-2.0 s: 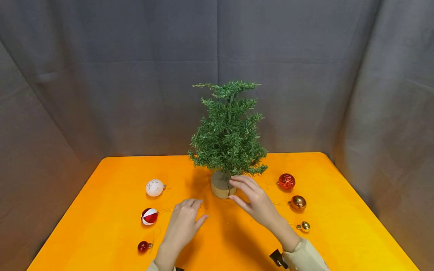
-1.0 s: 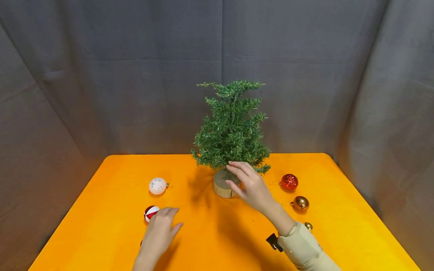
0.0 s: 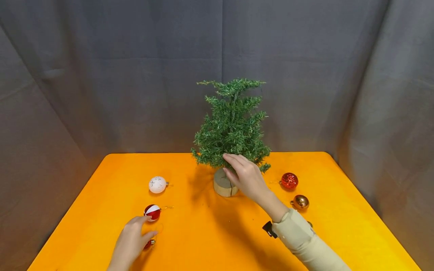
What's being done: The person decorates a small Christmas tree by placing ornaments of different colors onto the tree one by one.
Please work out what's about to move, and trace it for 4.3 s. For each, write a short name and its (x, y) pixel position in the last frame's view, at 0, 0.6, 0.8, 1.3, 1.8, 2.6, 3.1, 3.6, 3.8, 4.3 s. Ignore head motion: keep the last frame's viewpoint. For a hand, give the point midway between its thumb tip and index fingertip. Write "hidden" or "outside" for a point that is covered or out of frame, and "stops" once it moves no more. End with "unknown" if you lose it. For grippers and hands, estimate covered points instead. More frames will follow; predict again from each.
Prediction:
small shiny red ball ornament: (147, 244) (147, 244) (147, 244) (145, 243) (145, 243) (143, 234) (145, 227) (152, 217) (156, 212) (168, 197)
left hand: (160, 221) (151, 232) (151, 233) (151, 235) (152, 235) (149, 228) (149, 221) (156, 211) (160, 207) (171, 194)

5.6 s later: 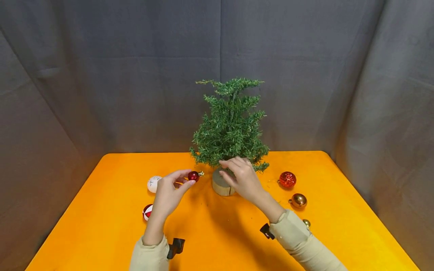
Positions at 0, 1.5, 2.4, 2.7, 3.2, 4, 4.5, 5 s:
small shiny red ball ornament: (193, 177) (210, 173) (216, 176) (215, 178) (217, 177) (219, 179) (215, 181) (213, 178)
left hand: (196, 174) (213, 172) (216, 174) (215, 168) (213, 162) (215, 160) stops

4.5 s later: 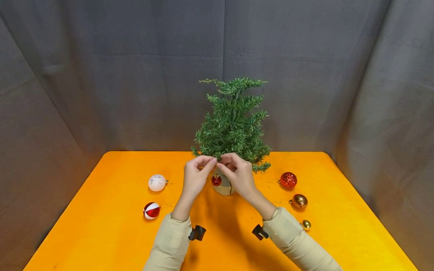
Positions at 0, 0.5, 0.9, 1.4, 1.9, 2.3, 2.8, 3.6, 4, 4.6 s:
small shiny red ball ornament: (216, 180) (215, 178) (218, 181) (213, 178) (215, 174) (215, 173) (219, 170) (218, 176) (220, 178) (219, 180)
left hand: (217, 159) (219, 160) (219, 162) (217, 161) (215, 156) (214, 152) (214, 149) (217, 155) (217, 158) (217, 160)
right hand: (219, 161) (219, 162) (219, 161) (221, 162) (222, 158) (222, 153) (224, 150) (224, 155) (219, 155) (220, 158)

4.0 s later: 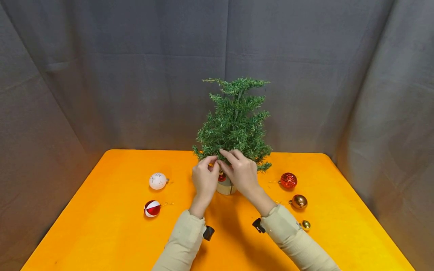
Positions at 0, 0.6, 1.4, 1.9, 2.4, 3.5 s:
left hand: (218, 157) (219, 160) (217, 160) (215, 164) (210, 167) (191, 175)
right hand: (220, 155) (221, 157) (222, 157) (218, 158) (218, 152) (222, 136)

